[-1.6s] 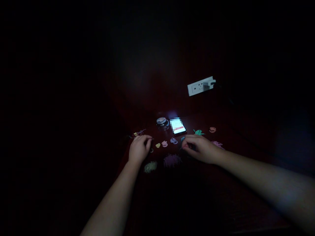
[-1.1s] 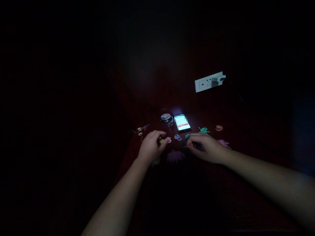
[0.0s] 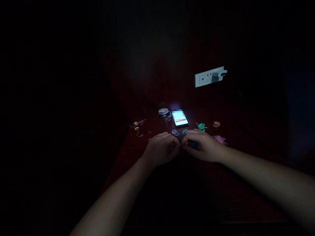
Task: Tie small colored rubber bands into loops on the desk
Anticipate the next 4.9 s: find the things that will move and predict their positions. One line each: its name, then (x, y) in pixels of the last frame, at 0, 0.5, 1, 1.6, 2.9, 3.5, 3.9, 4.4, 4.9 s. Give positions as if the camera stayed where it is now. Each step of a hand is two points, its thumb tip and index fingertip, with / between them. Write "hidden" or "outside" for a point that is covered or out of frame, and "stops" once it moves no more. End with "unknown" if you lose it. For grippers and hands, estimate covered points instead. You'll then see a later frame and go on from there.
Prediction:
blue rubber band: (181, 145) (181, 146) (182, 147) (182, 145) (185, 142) (187, 142) (190, 150) stops
purple rubber band: (141, 135) (141, 135) (141, 135) (141, 135) (141, 135) (141, 135) (141, 136) (142, 137) (153, 131)
left hand: (178, 146)/(177, 146) (177, 148)/(176, 148) (178, 149)/(178, 149) (171, 144)/(171, 146) (165, 145)/(169, 146) (168, 145)/(171, 145) (157, 134)/(162, 132) (142, 138)/(141, 134) (152, 132)/(152, 133)
right hand: (185, 145)/(185, 146) (186, 145)/(186, 148) (186, 146)/(186, 148) (186, 145)/(186, 146) (188, 143)/(189, 145) (189, 141)/(189, 144) (190, 137)/(186, 135) (190, 135)/(187, 134) (187, 141)/(186, 139)

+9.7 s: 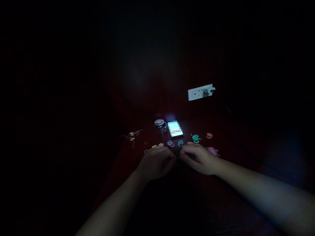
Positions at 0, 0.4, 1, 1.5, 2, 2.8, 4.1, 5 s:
purple rubber band: (178, 157) (178, 157) (178, 159) (176, 160) (172, 157) (167, 159) hidden hidden
pink rubber band: (133, 145) (133, 145) (133, 145) (133, 145) (133, 145) (133, 145) (134, 148) (180, 158)
left hand: (173, 161)/(174, 161) (174, 160)/(174, 160) (174, 161)/(175, 163) (172, 161)/(173, 162) (169, 158)/(170, 160) (165, 158)/(168, 159) (132, 148)/(133, 148) (175, 159)/(178, 158)

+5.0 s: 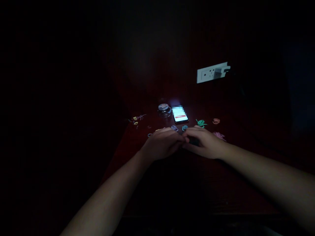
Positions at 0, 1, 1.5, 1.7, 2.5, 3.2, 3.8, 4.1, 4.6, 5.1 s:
left hand: (179, 143)/(182, 141) (177, 144)/(179, 144) (176, 143)/(178, 144) (179, 143)/(181, 144) (179, 144)/(181, 145) (177, 145)/(179, 146) (175, 145)/(177, 146) (176, 144)/(179, 145) (175, 143)/(175, 144) (178, 142)/(178, 140)
right hand: (183, 145)/(186, 144) (186, 141)/(189, 145) (190, 141)/(195, 143) (185, 143)/(185, 143) (186, 141)/(185, 141) (188, 136)/(190, 141) (186, 139)/(190, 144) (185, 140)/(184, 143) (186, 137)/(188, 139) (185, 139)/(186, 141)

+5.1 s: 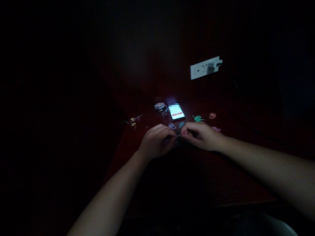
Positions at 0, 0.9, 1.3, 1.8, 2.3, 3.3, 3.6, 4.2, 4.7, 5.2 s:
pink rubber band: (179, 136) (177, 139) (175, 139) (141, 142) (137, 141) (148, 124) (177, 131) (178, 132) (180, 133) (180, 136)
left hand: (176, 139)/(176, 137) (172, 143)/(174, 140) (171, 141)/(172, 141) (138, 143)/(138, 144) (135, 143)/(137, 142) (145, 124)/(146, 126) (173, 132)/(173, 135) (175, 133)/(173, 137) (177, 136)/(178, 135) (178, 140)/(179, 140)
right hand: (182, 135)/(184, 137) (182, 139)/(183, 142) (181, 138)/(179, 138) (184, 132)/(182, 128) (187, 126)/(184, 124) (190, 120)/(187, 119) (181, 137)/(179, 132) (183, 132)/(183, 135) (183, 132)/(184, 135) (184, 137)/(184, 139)

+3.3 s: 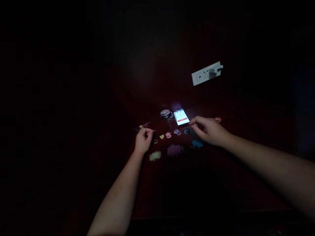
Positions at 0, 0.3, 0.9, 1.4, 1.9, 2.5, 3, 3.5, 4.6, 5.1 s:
pink rubber band: (155, 131) (180, 138) (181, 139) (183, 140) (183, 143) (192, 163) (192, 163) (194, 170) (187, 138) (182, 143)
left hand: (152, 131)/(152, 133) (177, 139)/(176, 142) (178, 140)/(177, 143) (181, 143)/(181, 142) (181, 146)/(182, 147) (188, 166)/(189, 165) (188, 165)/(190, 164) (191, 169)/(191, 168) (186, 140)/(190, 141) (178, 145)/(181, 145)
right hand: (192, 126)/(189, 125) (184, 143)/(182, 138) (185, 139)/(185, 141) (185, 139)/(187, 141) (187, 143)/(187, 145) (195, 164)/(195, 166) (195, 163)/(196, 166) (194, 170)/(198, 173) unknown

